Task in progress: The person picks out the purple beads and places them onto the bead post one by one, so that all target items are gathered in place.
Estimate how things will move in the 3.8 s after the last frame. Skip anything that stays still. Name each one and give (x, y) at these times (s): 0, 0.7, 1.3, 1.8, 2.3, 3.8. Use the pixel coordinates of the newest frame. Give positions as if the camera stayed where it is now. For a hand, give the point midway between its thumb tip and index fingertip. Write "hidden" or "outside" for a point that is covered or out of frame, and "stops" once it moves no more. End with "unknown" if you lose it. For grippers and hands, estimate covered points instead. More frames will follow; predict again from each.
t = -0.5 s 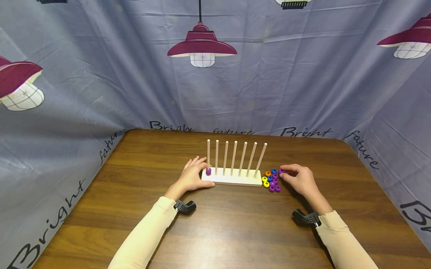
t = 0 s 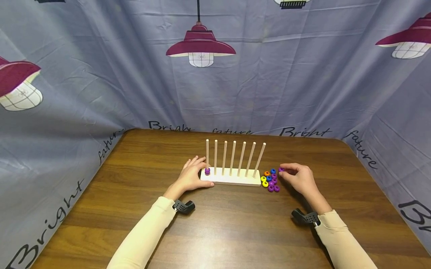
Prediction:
purple bead: (281, 170) (279, 161) (275, 147) (268, 134) (249, 131) (208, 137)
right hand: (286, 170) (282, 163) (279, 148) (271, 135) (252, 132) (210, 139)

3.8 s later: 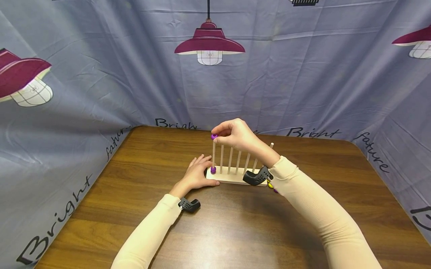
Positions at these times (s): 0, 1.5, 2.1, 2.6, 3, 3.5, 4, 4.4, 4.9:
purple bead: (214, 136) (214, 166) stops
right hand: (217, 138) (218, 139) (223, 134) (261, 130) (286, 144) (293, 164) (291, 175) (288, 176) (285, 176)

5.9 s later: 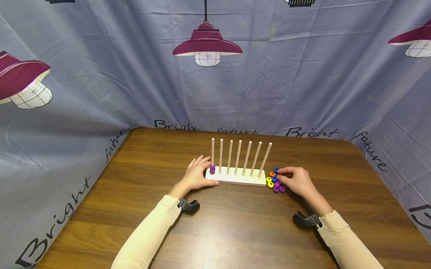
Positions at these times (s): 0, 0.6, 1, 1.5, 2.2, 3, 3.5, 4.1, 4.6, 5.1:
purple bead: (279, 176) (279, 175) (279, 176) (279, 176) (280, 175) (277, 156) (274, 140) (256, 130) (235, 131) (222, 134)
right hand: (283, 176) (284, 177) (283, 178) (283, 177) (284, 176) (281, 156) (277, 140) (260, 131) (238, 131) (225, 135)

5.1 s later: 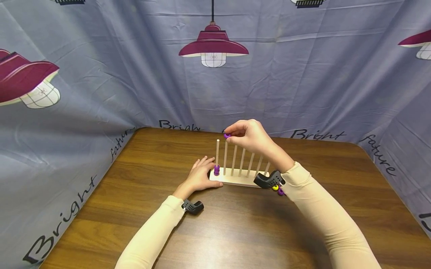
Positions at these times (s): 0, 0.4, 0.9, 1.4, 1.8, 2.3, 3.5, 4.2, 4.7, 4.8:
purple bead: (227, 135) (223, 135) (219, 137) (218, 139) (218, 140) (217, 165) stops
right hand: (230, 137) (225, 136) (222, 138) (222, 140) (222, 141) (223, 139) (284, 143) (303, 169) (299, 181) (298, 181)

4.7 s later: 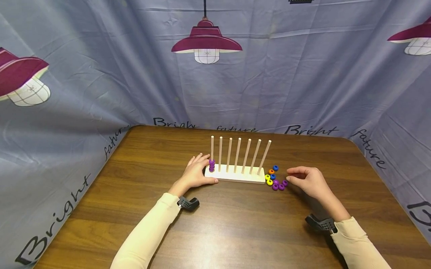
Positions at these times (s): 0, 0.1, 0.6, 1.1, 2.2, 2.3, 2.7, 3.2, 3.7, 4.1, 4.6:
purple bead: (284, 183) (284, 183) (285, 182) (284, 182) (284, 182) (284, 182) (285, 180) (285, 164) (280, 146) (272, 132) (252, 126)
right hand: (292, 176) (292, 177) (290, 181) (290, 182) (289, 184) (289, 184) (290, 181) (288, 165) (284, 146) (274, 133) (255, 127)

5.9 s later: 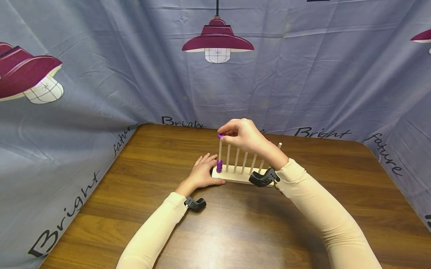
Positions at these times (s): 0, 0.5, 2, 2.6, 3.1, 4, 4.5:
purple bead: (221, 135) (221, 138) (220, 159) stops
right hand: (224, 136) (225, 138) (235, 132) (281, 138) (298, 155) (296, 187) (295, 189)

